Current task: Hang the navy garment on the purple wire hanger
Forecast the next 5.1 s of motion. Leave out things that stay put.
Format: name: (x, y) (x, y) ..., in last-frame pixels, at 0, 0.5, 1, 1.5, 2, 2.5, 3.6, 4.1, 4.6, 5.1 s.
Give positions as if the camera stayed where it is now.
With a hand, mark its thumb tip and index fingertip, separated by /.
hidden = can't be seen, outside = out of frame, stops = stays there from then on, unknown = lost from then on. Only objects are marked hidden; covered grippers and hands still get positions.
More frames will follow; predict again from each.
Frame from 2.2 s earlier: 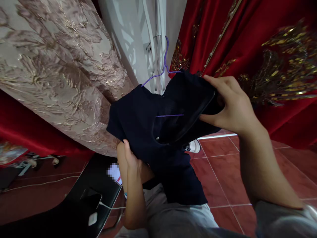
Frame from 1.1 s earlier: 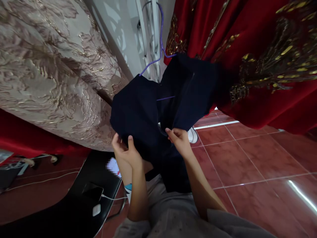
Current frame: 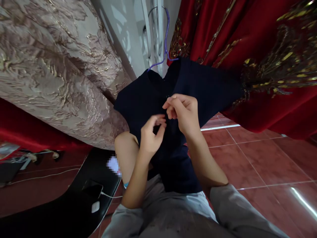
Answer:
navy garment: (166, 119) (164, 121) (169, 128) (172, 125) (176, 150) (164, 142) (172, 124) (169, 123) (171, 116) (173, 108)
purple wire hanger: (166, 66) (166, 66) (166, 66) (166, 66) (166, 66) (166, 66) (166, 64) (157, 67) (166, 54) (185, 29)
left hand: (163, 123)/(164, 117) (116, 83)/(118, 82) (134, 119)/(136, 121) (178, 122)/(182, 118) (170, 136)/(168, 136) (130, 132)/(129, 133) (129, 93)/(137, 81) (123, 85)/(125, 81) (115, 91)/(119, 88) (119, 94)/(119, 89)
right hand: (168, 95)/(164, 110) (162, 112)/(164, 120) (172, 131)/(172, 139) (170, 132)/(167, 125) (190, 137)/(203, 142) (163, 95)/(164, 102) (217, 85)/(220, 73) unknown

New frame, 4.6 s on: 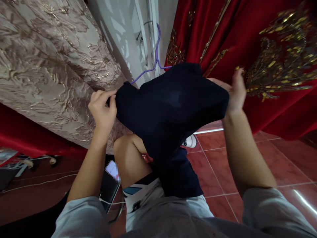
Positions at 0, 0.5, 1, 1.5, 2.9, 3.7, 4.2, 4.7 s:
navy garment: (168, 119) (170, 112) (158, 166) (152, 151) (154, 127) (157, 121) stops
purple wire hanger: (162, 62) (178, 41) (135, 118) (113, 122) (146, 74) stops
left hand: (114, 96)/(118, 93) (118, 99)/(118, 94) (140, 136)/(133, 128) (112, 124)/(112, 116) (149, 121)/(146, 124) (155, 128)/(153, 134) (154, 132)/(152, 135) (155, 133)/(153, 134)

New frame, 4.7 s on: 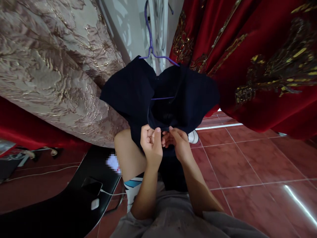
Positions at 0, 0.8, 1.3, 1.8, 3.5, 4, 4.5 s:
navy garment: (161, 116) (158, 115) (163, 125) (165, 119) (167, 144) (168, 135) (163, 137)
left hand: (159, 128)/(157, 129) (165, 128)/(164, 127) (158, 83)/(156, 85) (124, 107)/(123, 112) unknown
right hand: (169, 126)/(166, 136) (172, 58)/(162, 78) (165, 94)/(163, 103) (162, 122)/(161, 127) (174, 96)/(181, 105) (188, 92)/(197, 102) (175, 111)/(174, 109)

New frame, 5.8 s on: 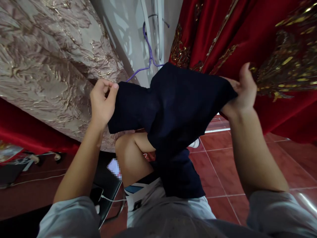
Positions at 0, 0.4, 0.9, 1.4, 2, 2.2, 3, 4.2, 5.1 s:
navy garment: (171, 116) (171, 107) (159, 163) (159, 118) (158, 127) (158, 126) (165, 117) (166, 125) (167, 127)
purple wire hanger: (151, 68) (129, 68) (125, 138) (183, 54) (160, 72) (163, 71) stops
left hand: (118, 84)/(115, 89) (126, 83)/(126, 82) (154, 118)/(142, 135) (107, 110)/(131, 112) (124, 119)/(124, 115) unknown
right hand: (237, 64)/(211, 83) (213, 55)/(192, 64) (154, 126)/(153, 94) (197, 96)/(220, 63) (195, 110)/(195, 77) (172, 117)/(177, 97) (172, 129)/(172, 139) (162, 85)/(163, 100) (169, 131)/(170, 141)

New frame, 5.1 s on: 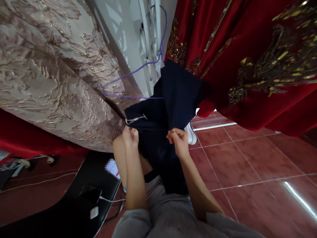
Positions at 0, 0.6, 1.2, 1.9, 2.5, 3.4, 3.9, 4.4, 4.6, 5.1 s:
navy garment: (166, 126) (172, 145) (165, 138) (164, 140) (170, 133) (173, 119) (181, 105) (161, 154) (156, 153) (160, 105)
purple wire hanger: (160, 68) (160, 68) (160, 68) (160, 68) (166, 65) (160, 65) (180, 28) (133, 136) (120, 124) (144, 39)
left hand: (130, 120)/(130, 123) (159, 127)/(164, 127) (138, 134)/(135, 134) (122, 124)/(122, 127) (127, 91)/(137, 83) (130, 79)/(132, 82) (135, 81)/(137, 72) (129, 146)/(133, 150) (111, 131)/(115, 134) (140, 116)/(147, 101)
right hand: (168, 130)/(169, 139) (156, 152)/(152, 141) (164, 93)/(161, 95) (174, 97)/(182, 105) (192, 106)/(198, 87) unknown

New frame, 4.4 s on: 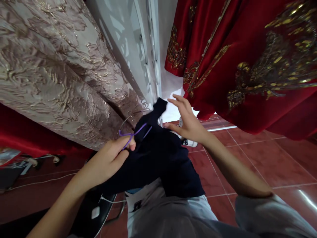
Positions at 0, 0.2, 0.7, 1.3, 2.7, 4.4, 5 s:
navy garment: (158, 155) (154, 155) (159, 108) (159, 123) (157, 125) (168, 127) (165, 153)
purple wire hanger: (131, 138) (120, 126) (142, 48) (144, 76) stops
left hand: (128, 147)/(132, 150) (112, 133)/(115, 136) (139, 119)/(146, 104) (154, 120)/(152, 108) (156, 134)/(158, 134) unknown
right hand: (165, 128)/(163, 108) (169, 122)/(169, 125) (206, 67)/(205, 67) (182, 108)/(177, 114) (153, 111)/(156, 120) (169, 130)/(171, 138) (159, 137)/(159, 138)

